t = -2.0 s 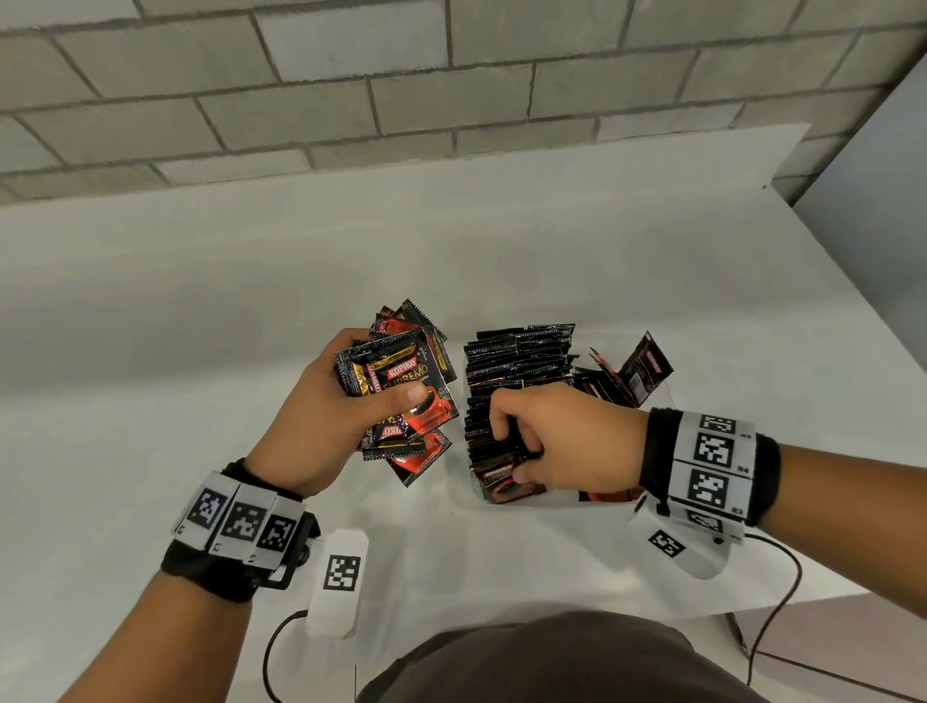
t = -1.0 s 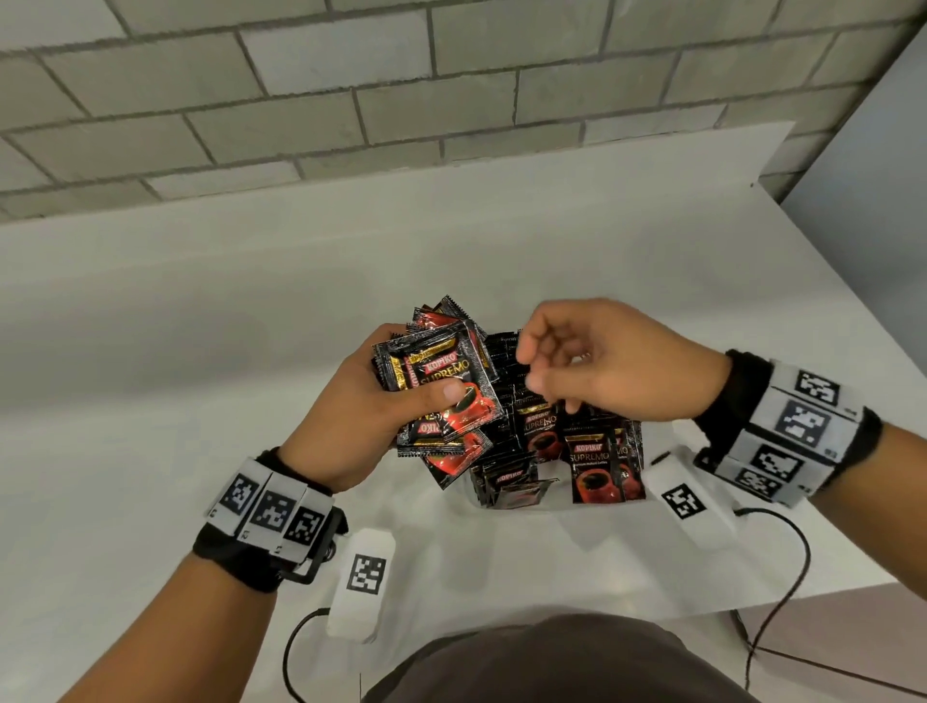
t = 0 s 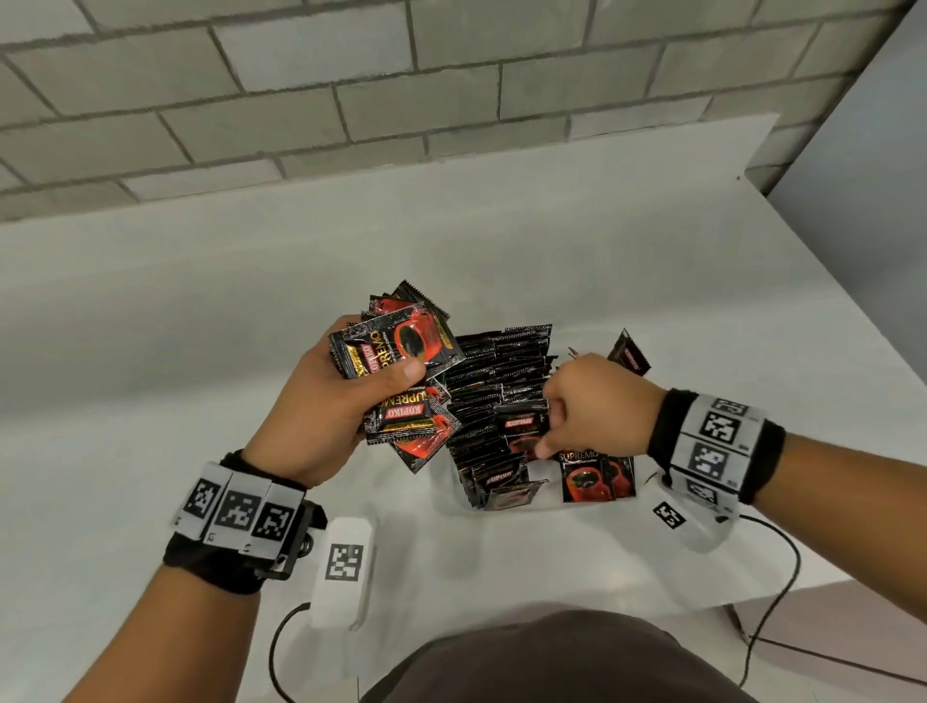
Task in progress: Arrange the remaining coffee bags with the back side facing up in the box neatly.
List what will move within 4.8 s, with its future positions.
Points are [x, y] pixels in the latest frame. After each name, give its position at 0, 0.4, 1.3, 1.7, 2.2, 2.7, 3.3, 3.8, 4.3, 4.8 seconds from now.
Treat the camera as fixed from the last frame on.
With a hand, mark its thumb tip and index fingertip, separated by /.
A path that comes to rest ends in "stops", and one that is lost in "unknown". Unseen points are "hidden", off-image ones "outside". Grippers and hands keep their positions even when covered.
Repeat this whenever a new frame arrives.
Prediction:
bunch of black and red coffee bags: [400, 374] [411, 384] [442, 372] [456, 374] [425, 377] [423, 382] [450, 379] [490, 364] [423, 362] [417, 372]
black and red coffee bag: [397, 345] [409, 352] [543, 344] [556, 357] [526, 438] [524, 435] hidden hidden hidden hidden
black and red coffee bag: hidden hidden [467, 379] [482, 378] [450, 383] [449, 385] [539, 369] [543, 360] [575, 392] [532, 449]
black and red coffee bag: hidden hidden hidden hidden hidden hidden [441, 367] [489, 357] [420, 353] [413, 363]
left hand: [413, 368]/[404, 328] [433, 379]/[414, 335] [465, 387]/[440, 328] [489, 385]/[454, 321] [451, 393]/[424, 331] [447, 396]/[421, 334] [477, 372]/[455, 325] [520, 373]/[494, 320] [450, 363]/[422, 310] [440, 374]/[414, 320]
right hand: [535, 456]/[568, 436] [549, 417]/[572, 409] [544, 364]/[532, 325] [562, 378]/[558, 318] [537, 430]/[538, 420] [545, 443]/[557, 405] [554, 354]/[530, 329] [533, 403]/[533, 323] [583, 389]/[587, 380] [538, 460]/[559, 430]

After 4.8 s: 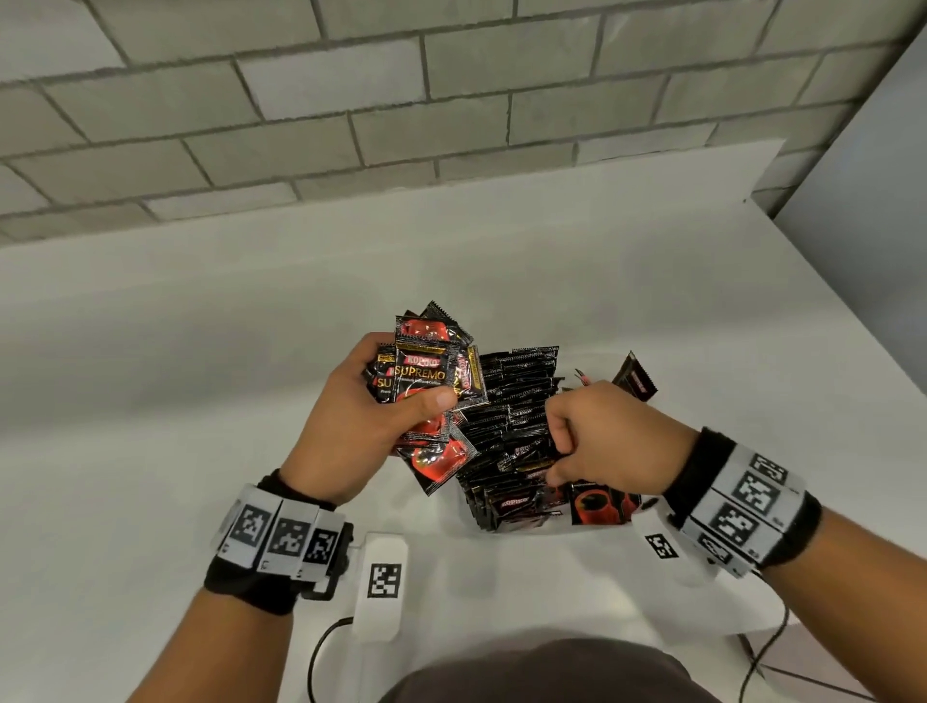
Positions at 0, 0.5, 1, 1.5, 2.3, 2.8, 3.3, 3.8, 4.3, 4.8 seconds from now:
bunch of black and red coffee bags: [426, 394] [471, 415] [443, 403] [428, 413] [457, 415] [479, 413] [438, 402] [442, 410] [461, 412] [469, 413]
black and red coffee bag: [422, 386] [476, 406] [552, 391] [560, 474] [553, 494] hidden hidden hidden hidden hidden
black and red coffee bag: hidden hidden [482, 384] [463, 398] [493, 402] [518, 444] [583, 442] [565, 494] [567, 503] [567, 503]
black and red coffee bag: hidden hidden [443, 349] [430, 361] [468, 359] [494, 366] [445, 379] [449, 389] [473, 393] [593, 360]
left hand: [448, 397]/[424, 343] [504, 433]/[479, 366] [445, 380]/[441, 354] [432, 394]/[424, 363] [469, 393]/[460, 359] [479, 374]/[489, 365] [429, 368]/[431, 352] [432, 377]/[432, 358] [455, 384]/[452, 356] [471, 391]/[463, 360]
right hand: [544, 482]/[566, 453] [499, 382]/[512, 360] [569, 374]/[553, 347] [570, 455]/[578, 452] [510, 398]/[538, 400] [519, 395]/[528, 386] [603, 415]/[584, 405] [584, 481]/[580, 471] [544, 415]/[567, 410] [581, 355]/[574, 338]

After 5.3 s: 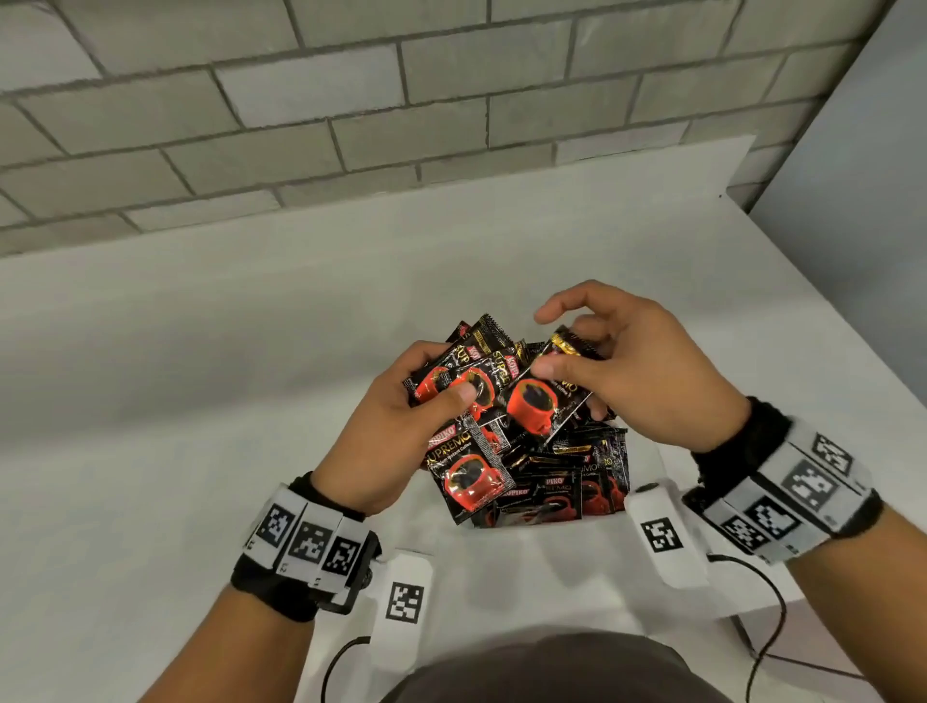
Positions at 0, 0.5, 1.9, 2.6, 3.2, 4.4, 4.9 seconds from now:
bunch of black and red coffee bags: [463, 413] [476, 406] [506, 530] [490, 510] [499, 521] stops
black and red coffee bag: [547, 386] [534, 372] [561, 473] hidden hidden hidden hidden
left hand: [468, 389]/[464, 360] [487, 387]/[475, 351] [491, 541]/[521, 504] [476, 530]/[486, 494] [475, 535]/[490, 488] [476, 534]/[501, 473] [480, 532]/[500, 474]
right hand: [533, 358]/[539, 328] [538, 354]/[550, 325] [559, 479]/[551, 446] [539, 490]/[531, 460] [556, 463]/[533, 465] [532, 426]/[533, 434] [584, 458]/[559, 422]

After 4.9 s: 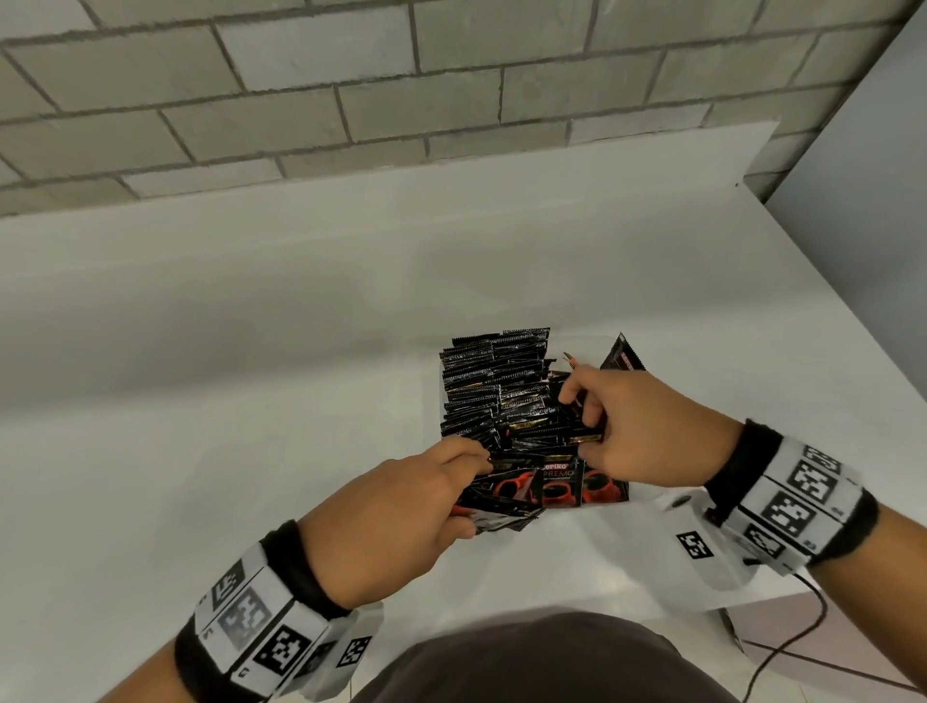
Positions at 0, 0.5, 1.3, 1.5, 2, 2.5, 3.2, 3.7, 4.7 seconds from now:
bunch of black and red coffee bags: [495, 507] [494, 499] [373, 426] [375, 423] [376, 427] [379, 428] [408, 490] [418, 502] [390, 398]
black and red coffee bag: hidden hidden [505, 489] [500, 484] [491, 489] [558, 479] hidden hidden hidden
black and red coffee bag: hidden hidden [374, 408] [374, 403] [377, 410] [379, 410] [415, 490] [423, 505] [389, 378]
left hand: [478, 517]/[499, 460] [472, 511]/[491, 476] [382, 421]/[376, 401] [384, 417]/[378, 393] [383, 423]/[380, 402] [388, 421]/[385, 398] [416, 494]/[436, 462] [419, 506]/[447, 477] [393, 396]/[397, 371]
right hand: [585, 447]/[562, 410] [561, 475]/[556, 423] [560, 466]/[557, 445] [491, 521]/[519, 482] [500, 478]/[494, 475] [575, 468]/[572, 459] [558, 478]/[559, 418] [502, 476]/[508, 480] [588, 400]/[580, 400]

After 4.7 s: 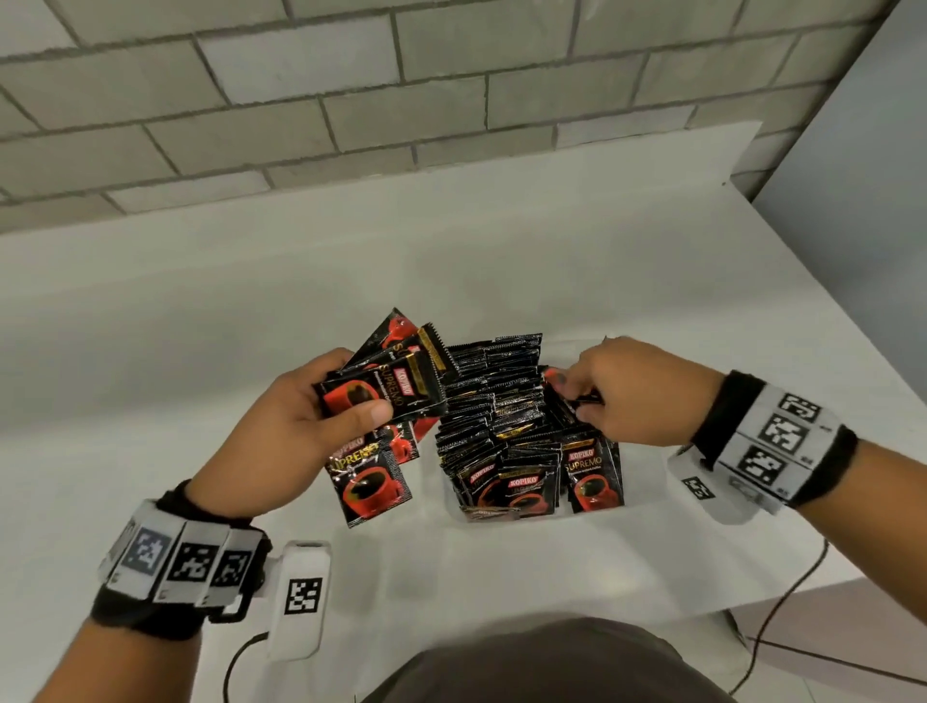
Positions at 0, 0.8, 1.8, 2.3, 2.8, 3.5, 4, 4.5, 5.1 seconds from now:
bunch of black and red coffee bags: [382, 410] [486, 375] [408, 364] [416, 367] [462, 358] [417, 371] [462, 355] [446, 370] [435, 378]
black and red coffee bag: [381, 390] [553, 315] [567, 340] [553, 351] [564, 344] hidden hidden hidden hidden
black and red coffee bag: hidden hidden [444, 329] [454, 331] [540, 306] [556, 348] [560, 345] [560, 345] hidden
black and red coffee bag: hidden hidden hidden hidden [471, 328] [428, 341] [474, 327] [555, 278] [559, 352]
black and red coffee bag: hidden hidden [408, 292] [415, 293] [473, 285] [429, 299] [474, 283] [451, 306] [441, 313]
left hand: [385, 408]/[389, 383] [497, 355]/[495, 329] [403, 337]/[406, 319] [407, 338]/[412, 320] [459, 332]/[463, 317] [416, 345]/[420, 331] [462, 333]/[461, 315] [449, 347]/[451, 331] [436, 352]/[438, 337]
right hand: [582, 404]/[574, 405] [577, 303]/[566, 287] [577, 327]/[569, 321] [566, 321]/[556, 323] [556, 306]/[560, 290] [569, 341]/[573, 335] [533, 298]/[540, 303] [586, 282]/[584, 280] [570, 327]/[567, 329]

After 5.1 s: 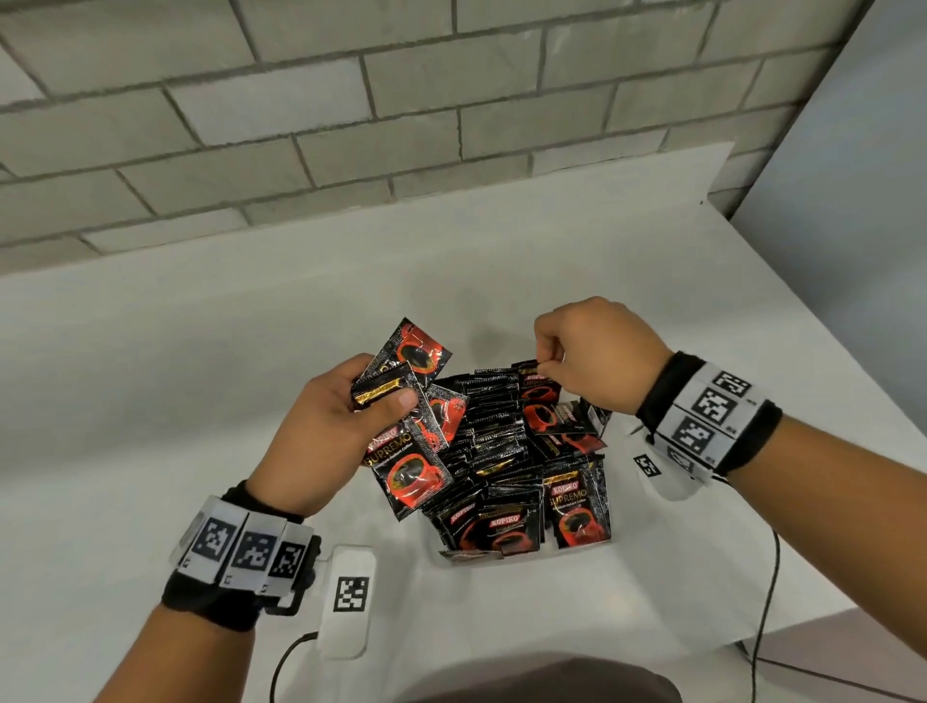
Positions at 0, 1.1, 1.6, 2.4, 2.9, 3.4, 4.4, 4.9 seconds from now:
bunch of black and red coffee bags: [408, 419] [460, 432] [458, 417] [422, 424] [422, 425] [439, 409] [416, 412] [411, 414]
black and red coffee bag: [410, 355] [509, 357] [525, 399] [551, 374] [532, 389] [532, 389] hidden hidden
black and red coffee bag: [443, 412] [505, 421] [486, 413] [459, 402] [459, 403] [480, 389] [562, 357] [547, 385]
left hand: [409, 393]/[412, 376] [473, 391]/[470, 375] [477, 373]/[471, 356] [429, 381]/[427, 367] [427, 382]/[425, 366] [448, 369]/[440, 358] [415, 376]/[413, 370] [412, 378]/[408, 370]
right hand: [547, 358]/[545, 361] [526, 356]/[542, 342] [500, 393]/[504, 395] [558, 375]/[560, 369] [549, 373]/[548, 373] [507, 358]/[519, 361] [575, 367]/[572, 362] [576, 384]/[569, 375]

